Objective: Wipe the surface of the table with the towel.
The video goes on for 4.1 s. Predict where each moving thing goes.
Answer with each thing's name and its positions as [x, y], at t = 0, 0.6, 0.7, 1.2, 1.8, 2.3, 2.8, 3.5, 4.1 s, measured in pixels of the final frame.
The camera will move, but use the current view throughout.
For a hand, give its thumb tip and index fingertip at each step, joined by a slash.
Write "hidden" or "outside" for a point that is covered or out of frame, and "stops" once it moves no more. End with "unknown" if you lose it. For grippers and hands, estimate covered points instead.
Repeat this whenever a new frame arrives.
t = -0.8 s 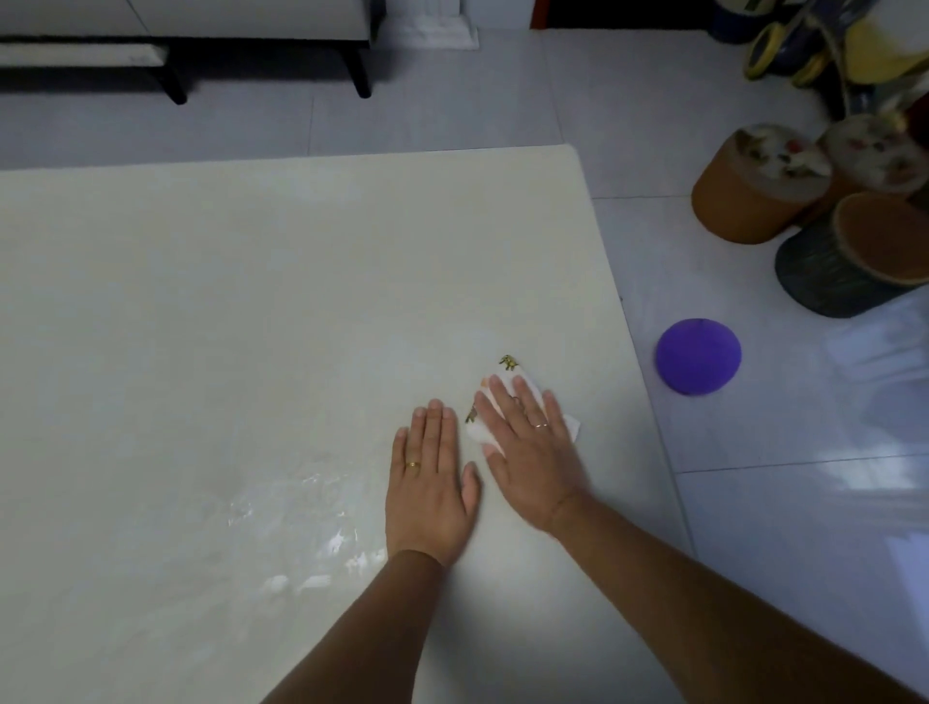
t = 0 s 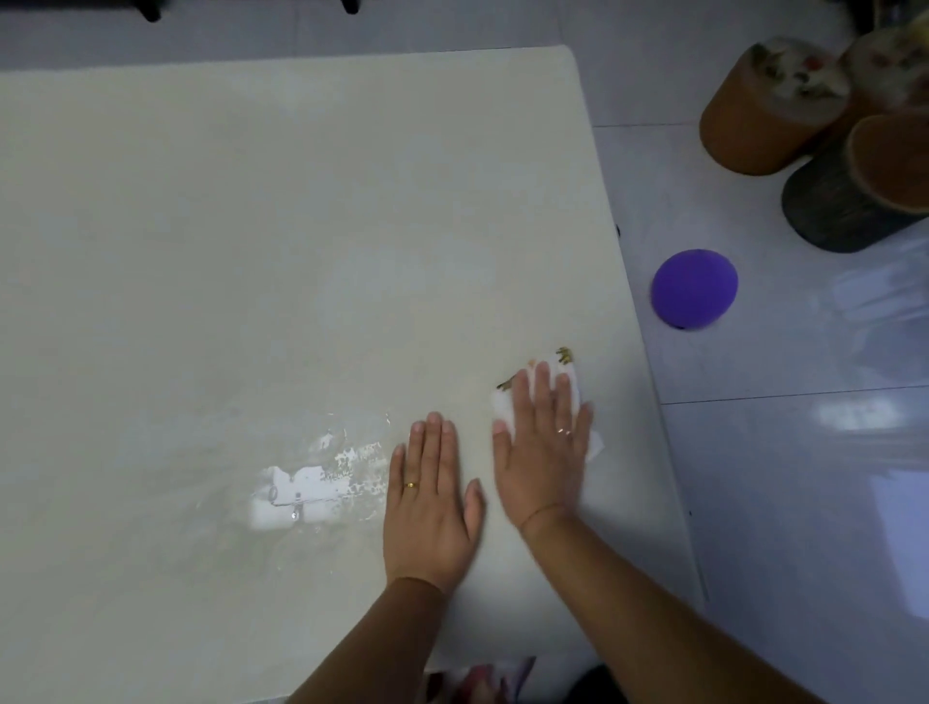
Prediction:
white patterned towel: [544, 409] [536, 505] [567, 512] [619, 562] [641, 427] [617, 339] [586, 260] [583, 167] [559, 91]
left hand: [466, 478]/[441, 426] [458, 478]/[440, 426] [460, 478]/[440, 424] [464, 478]/[441, 422] [512, 456]/[487, 401] [510, 458]/[485, 404] [515, 438]/[497, 388] [498, 226]/[473, 186] [498, 234]/[474, 198]
right hand: [502, 421]/[523, 375] [497, 544]/[500, 482] [541, 548]/[531, 489] [589, 595]/[587, 531] [600, 440]/[616, 394] [581, 346]/[593, 305] [553, 273]/[561, 233] [547, 152]/[579, 125] [526, 78]/[556, 52]

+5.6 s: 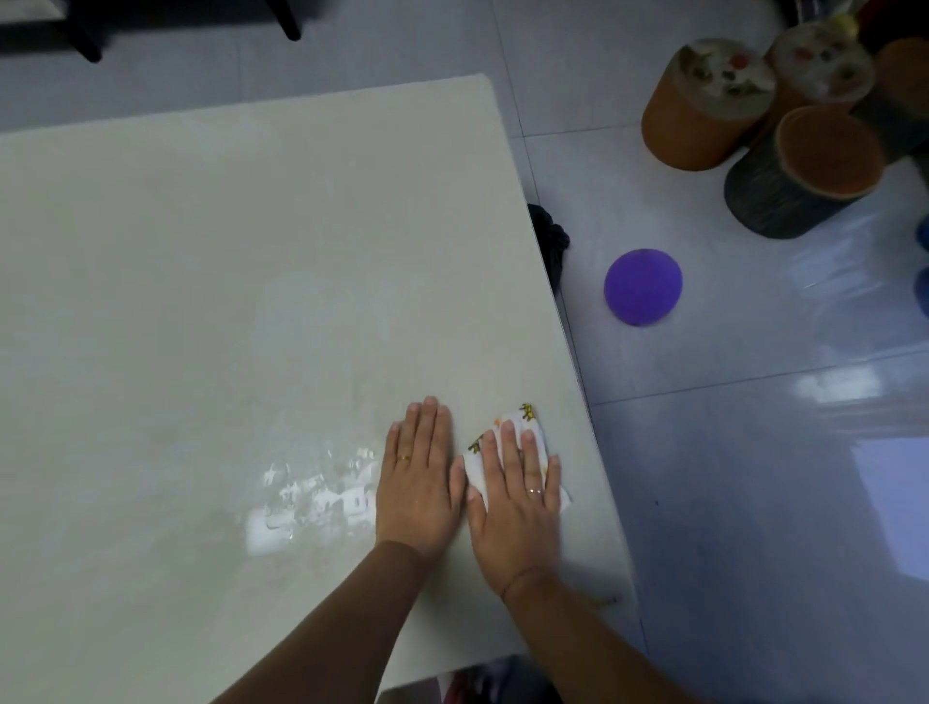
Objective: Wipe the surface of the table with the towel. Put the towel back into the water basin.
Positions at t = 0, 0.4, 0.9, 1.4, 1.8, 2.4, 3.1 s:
white patterned towel: [514, 464] [518, 572] [511, 589] [560, 637] outside hidden outside
left hand: [452, 456]/[439, 412] [459, 566]/[452, 517] [482, 606]/[469, 590] [500, 586]/[491, 588] outside unknown
right hand: [478, 486]/[496, 433] [479, 594]/[497, 538] [524, 590]/[546, 575] [605, 616]/[636, 671] outside unknown

